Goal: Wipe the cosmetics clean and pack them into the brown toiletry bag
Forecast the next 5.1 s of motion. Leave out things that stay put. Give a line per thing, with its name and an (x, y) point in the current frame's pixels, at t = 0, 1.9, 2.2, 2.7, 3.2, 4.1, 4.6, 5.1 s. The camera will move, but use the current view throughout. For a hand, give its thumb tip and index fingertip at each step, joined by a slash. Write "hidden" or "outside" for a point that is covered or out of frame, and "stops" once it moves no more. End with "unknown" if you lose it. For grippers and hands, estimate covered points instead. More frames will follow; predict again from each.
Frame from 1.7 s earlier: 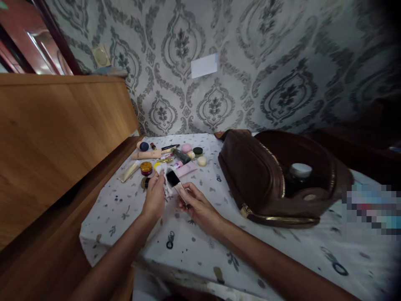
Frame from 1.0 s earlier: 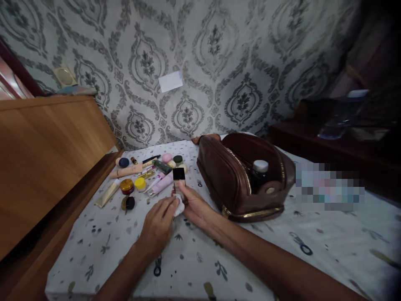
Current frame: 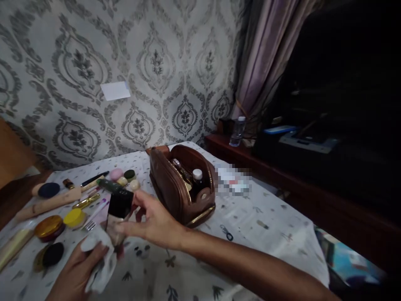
foundation bottle with black cap: (118, 219) hidden hidden hidden hidden (202, 180) (201, 180) hidden
white wipe: (101, 258) (202, 241) (205, 248) (202, 244) stops
left hand: (111, 238)/(113, 237) (201, 243)/(201, 227) (200, 247)/(203, 227) (183, 243)/(201, 213) (179, 243)/(202, 214) (177, 237)/(201, 212) (177, 237)/(200, 214) (182, 244)/(200, 212)
right hand: (108, 231)/(119, 208) (205, 193)/(202, 193) (207, 199)/(212, 200) (202, 190)/(206, 197) (198, 181)/(199, 165) (201, 183)/(208, 175) (205, 181)/(200, 169) (200, 182)/(195, 163)

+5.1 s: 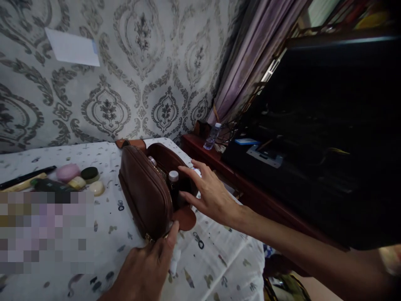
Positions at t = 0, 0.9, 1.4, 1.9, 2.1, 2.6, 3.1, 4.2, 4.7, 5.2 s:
white wipe: (175, 259) hidden hidden (115, 288) (116, 285) (114, 287) (114, 288) (178, 234) (177, 236) (116, 262)
brown toiletry bag: (157, 190) (162, 189) (173, 189) (164, 192) (159, 191) (160, 191) (160, 192) (161, 189) (163, 190) (166, 190)
right hand: (183, 192)/(178, 169) (174, 166)/(177, 146) (190, 254)/(185, 259) (177, 173)/(179, 145) (173, 178)/(172, 148) (179, 174)/(171, 150) (173, 175)/(171, 149) unknown

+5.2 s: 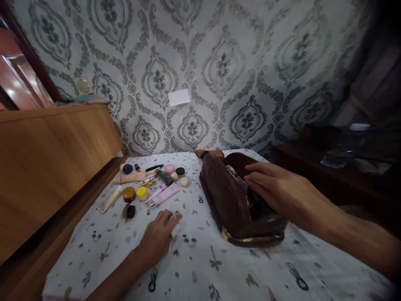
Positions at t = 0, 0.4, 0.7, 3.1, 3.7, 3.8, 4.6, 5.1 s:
white wipe: (200, 232) (166, 227) (157, 203) (152, 219) (153, 212) (153, 213) (145, 190) (162, 220)
pink tube with silver cap: (164, 195) (164, 195) (164, 195) (174, 210) (167, 201) (167, 202) stops
small jar with yellow lid: (142, 193) (142, 193) (142, 193) (142, 193) (142, 193) (142, 193) (158, 212) (171, 228)
left hand: (165, 233)/(182, 218) (159, 226)/(168, 222) (151, 206)/(156, 199) (160, 218)/(158, 211) (155, 208)/(156, 206) (156, 208)/(156, 207) (147, 191)/(143, 186) (171, 225)/(170, 207)
right hand: (246, 178)/(248, 187) (178, 222)/(175, 225) (176, 216)/(172, 219) (178, 226)/(179, 215) (183, 223)/(174, 213) (183, 223)/(174, 214) (177, 226)/(173, 224) (171, 237)/(168, 209)

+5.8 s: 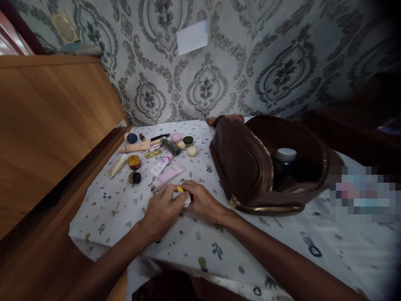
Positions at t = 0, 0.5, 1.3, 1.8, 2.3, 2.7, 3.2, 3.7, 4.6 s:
white wipe: (183, 199) (167, 194) (174, 202) (180, 200) (164, 203) (182, 190) (182, 182) (176, 188) (164, 220)
small jar with yellow lid: (180, 192) (175, 196) (178, 186) (176, 190) (173, 192) (182, 192) (184, 186) (183, 184) (176, 187)
left hand: (178, 200)/(186, 194) (165, 187)/(173, 177) (172, 195)/(171, 197) (178, 192)/(172, 197) (169, 182)/(174, 181) (184, 196)/(182, 182) (176, 188)/(182, 178) (170, 194)/(177, 185) (179, 198)/(176, 196)
right hand: (179, 205)/(176, 198) (177, 208)/(177, 198) (184, 196)/(184, 189) (186, 200)/(182, 194) (176, 203)/(180, 192) (180, 201)/(183, 194) (181, 192)/(180, 186) (178, 194)/(179, 181) (176, 197)/(176, 178)

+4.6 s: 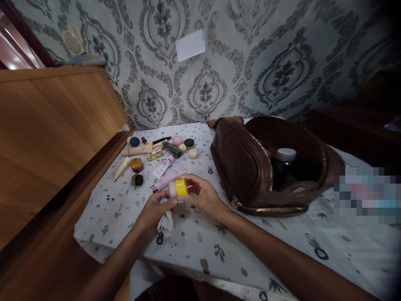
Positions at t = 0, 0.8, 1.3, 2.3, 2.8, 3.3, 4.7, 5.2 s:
white wipe: (165, 221) (171, 191) (176, 190) (173, 201) (183, 217) (276, 224) (269, 231) (273, 233)
brown toiletry bag: (273, 166) (273, 166) (273, 166) (273, 166) (273, 166) (265, 162) stops
small jar with yellow lid: (178, 188) (179, 194) (182, 190) (184, 194) (194, 193) (331, 139) (292, 181) (286, 181)
left hand: (180, 199)/(177, 197) (173, 183)/(173, 183) (178, 190)/(181, 182) (176, 185)/(174, 200) (189, 195)/(190, 196) (277, 224)/(288, 198) (264, 227)/(283, 202) (264, 230)/(292, 204)
right hand: (177, 198)/(178, 180) (176, 203)/(176, 193) (176, 201)/(180, 187) (178, 200)/(180, 192) (193, 214)/(194, 180) (322, 154)/(311, 132) (299, 186)/(312, 192) (319, 204)/(295, 202)

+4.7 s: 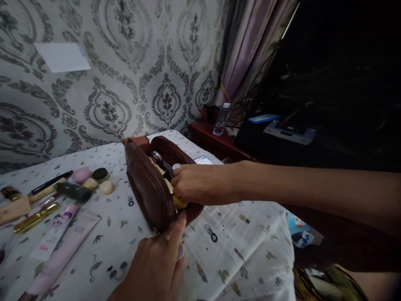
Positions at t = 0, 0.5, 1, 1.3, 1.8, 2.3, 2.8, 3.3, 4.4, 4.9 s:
right hand: (185, 199)/(191, 203) (197, 209)/(187, 213) (188, 208)/(189, 213) (180, 204)/(185, 203) (178, 200)/(181, 201) (181, 203)/(180, 200) (180, 187)/(178, 192) (181, 175)/(181, 176) unknown

